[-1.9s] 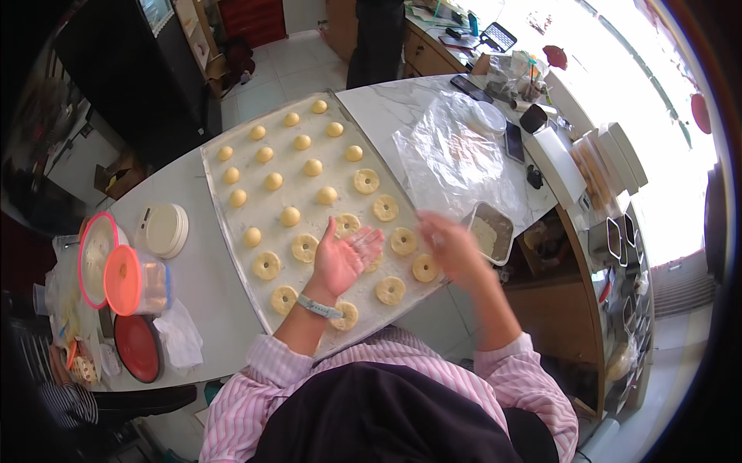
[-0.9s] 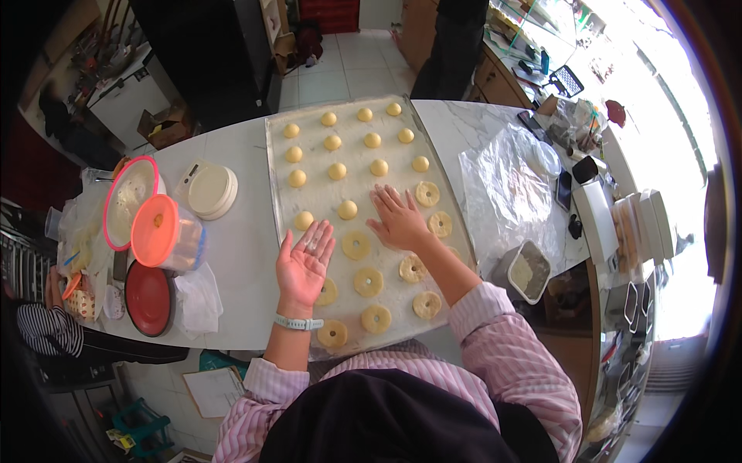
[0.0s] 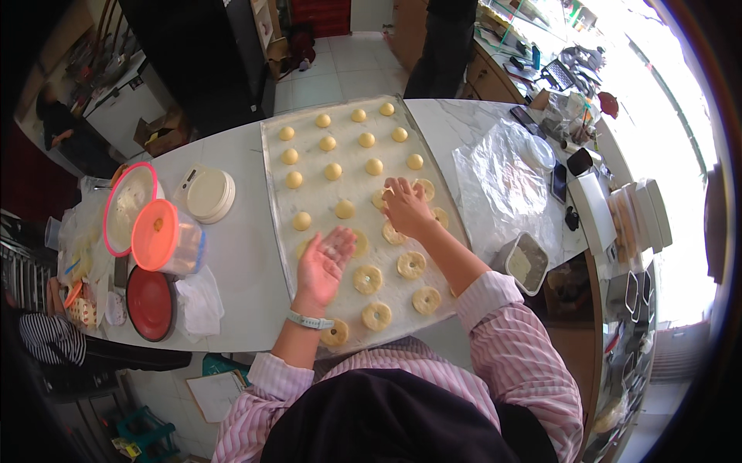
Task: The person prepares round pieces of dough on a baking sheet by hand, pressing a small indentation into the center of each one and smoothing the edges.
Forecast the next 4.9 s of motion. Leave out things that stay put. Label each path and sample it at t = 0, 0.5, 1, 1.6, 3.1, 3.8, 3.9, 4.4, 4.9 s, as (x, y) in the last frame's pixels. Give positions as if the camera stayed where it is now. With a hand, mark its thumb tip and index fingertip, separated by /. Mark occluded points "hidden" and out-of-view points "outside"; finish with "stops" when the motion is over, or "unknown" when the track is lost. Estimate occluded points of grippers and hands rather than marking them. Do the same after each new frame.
round dough piece: (381, 200) (372, 234) (379, 241) (385, 250) (395, 255) (389, 254) (388, 250) (383, 197) (386, 196)
left hand: (319, 235)/(341, 230) (367, 235)/(373, 235) (379, 238)/(375, 228) (377, 240)/(378, 232) (385, 244)/(389, 241) (387, 244)/(388, 238) (384, 241)/(384, 233) (340, 236)/(339, 227) (353, 225)/(354, 221)
right hand: (385, 211)/(386, 201) (376, 255)/(379, 237) (387, 241)/(387, 228) (396, 248)/(391, 237) (406, 243)/(404, 232) (399, 248)/(399, 225) (394, 249)/(385, 234) (390, 191)/(389, 181) (517, 267)/(519, 265)

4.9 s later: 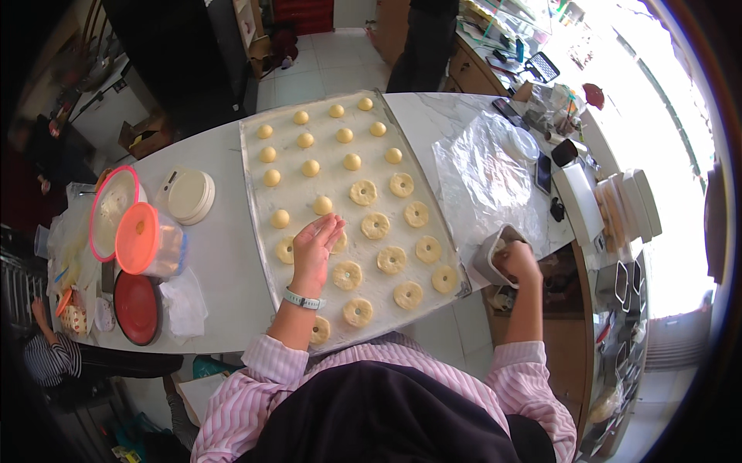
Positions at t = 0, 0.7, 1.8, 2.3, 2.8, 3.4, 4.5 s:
round dough piece: (322, 205) (322, 205) hidden (322, 206) (324, 203) (319, 232) (347, 253)
left hand: (332, 221)/(333, 217) (381, 214)/(367, 183) (226, 261)/(253, 241) (232, 263)/(255, 245) (266, 255)/(287, 245) (317, 235)/(326, 236) (341, 244)/(345, 238)
right hand: (502, 260)/(505, 258) (521, 256)/(523, 264) (316, 232)/(319, 200) (341, 205)/(332, 202) (332, 214)/(331, 203) (331, 255)/(329, 236) (352, 246)/(349, 234)

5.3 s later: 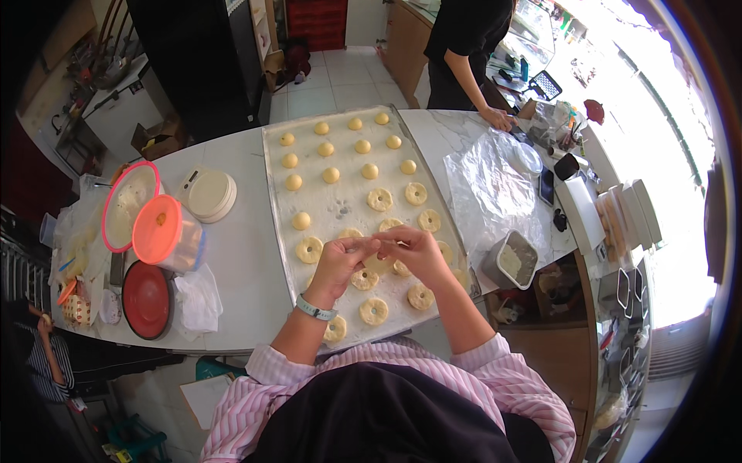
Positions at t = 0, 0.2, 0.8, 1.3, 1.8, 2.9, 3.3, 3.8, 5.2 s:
round dough piece: (378, 255) (380, 250) (384, 254) (382, 257) (385, 265) (367, 254) (342, 207) stops
left hand: (373, 246)/(375, 241) (369, 241)/(372, 238) (376, 244)/(379, 244) (372, 242)/(377, 244) (380, 248)/(384, 249) (362, 244)/(365, 242) (305, 238)/(309, 232) (291, 234)/(297, 230) (227, 275)/(249, 261)
right hand: (384, 246)/(379, 235) (389, 242)/(385, 233) (391, 247)/(387, 237) (393, 250)/(388, 239) (387, 260)/(381, 240) (369, 252)/(365, 227) (350, 205)/(347, 195) (519, 260)/(517, 259) (312, 230)/(305, 211)

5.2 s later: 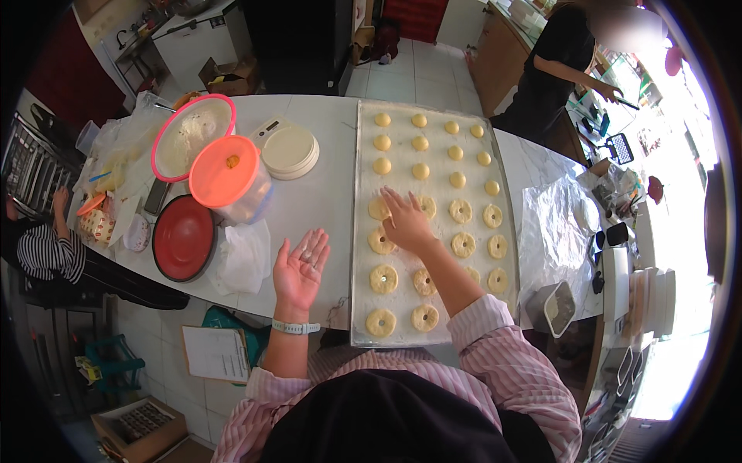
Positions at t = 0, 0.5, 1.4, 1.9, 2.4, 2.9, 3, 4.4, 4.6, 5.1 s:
round dough piece: (379, 208) (378, 206) (394, 241) (404, 257) (405, 267) (409, 270) (406, 266) (406, 265) (408, 270) (409, 271)
left hand: (286, 240)/(313, 231) (293, 243)/(316, 234) (394, 241)/(396, 238) (399, 251)/(397, 239) (403, 251)/(404, 248) (403, 254)/(405, 252) (400, 251)/(403, 249) (400, 248)/(404, 248) (403, 250)/(406, 251) (406, 252)/(409, 256)
right hand: (385, 218)/(383, 197) (391, 216)/(385, 211) (402, 250)/(406, 234) (412, 255)/(411, 240) (413, 256)/(411, 243) (419, 255)/(414, 245) (418, 258)/(413, 248) (421, 261)/(417, 248) (416, 263)/(412, 249) (413, 263)/(410, 241)

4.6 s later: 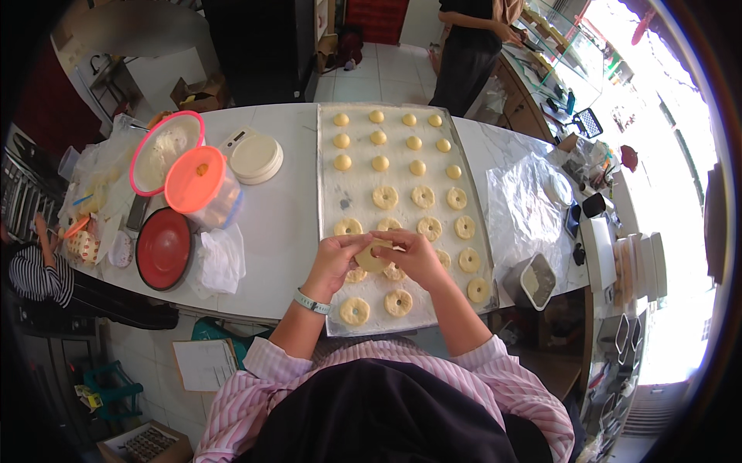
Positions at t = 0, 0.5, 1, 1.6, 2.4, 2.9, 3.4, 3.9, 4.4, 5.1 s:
round dough piece: (372, 256) (374, 256) (357, 203) (343, 199) stops
round dough piece: (453, 171) (453, 171) (453, 171) (453, 171) (453, 171) (451, 173) (449, 174) (451, 175) (428, 216) (441, 241)
left hand: (366, 238)/(371, 240) (370, 240)/(374, 244) (317, 220)/(321, 215) (325, 213)/(322, 203) (402, 182)/(433, 207) (364, 197)/(391, 199) (364, 199)/(385, 196) (384, 209)/(403, 208) (421, 217)/(425, 221) (438, 244)/(437, 230)
right hand: (380, 248)/(376, 236) (377, 249)/(373, 229) (357, 206)/(354, 198) (541, 259)/(540, 261) (436, 230)/(436, 214) (435, 187)/(445, 168) (459, 185)/(453, 176) (446, 186)/(450, 180) (426, 238)/(433, 222) (448, 249)/(450, 234)

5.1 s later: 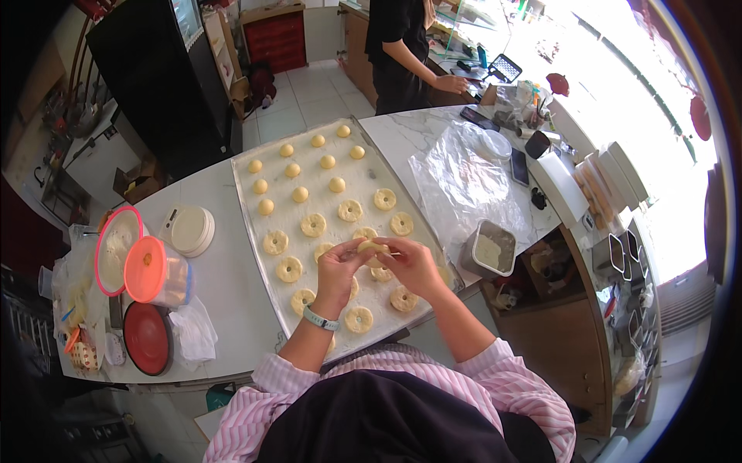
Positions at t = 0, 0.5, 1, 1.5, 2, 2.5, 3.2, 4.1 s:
round dough piece: (372, 249) (387, 265) (387, 267) (386, 266) (386, 263) (381, 261) (373, 176) (372, 170)
left hand: (371, 253)/(367, 239) (381, 257)/(384, 249) (382, 256)/(387, 253) (381, 255)/(385, 253) (379, 253)/(383, 252) (375, 248)/(379, 251) (314, 245)/(316, 241) (353, 233)/(369, 236)
right hand: (382, 254)/(379, 239) (394, 259)/(391, 246) (392, 260)/(388, 248) (392, 257)/(387, 248) (396, 255)/(393, 247) (395, 256)/(392, 238) (374, 179)/(373, 174) (482, 245)/(480, 241)

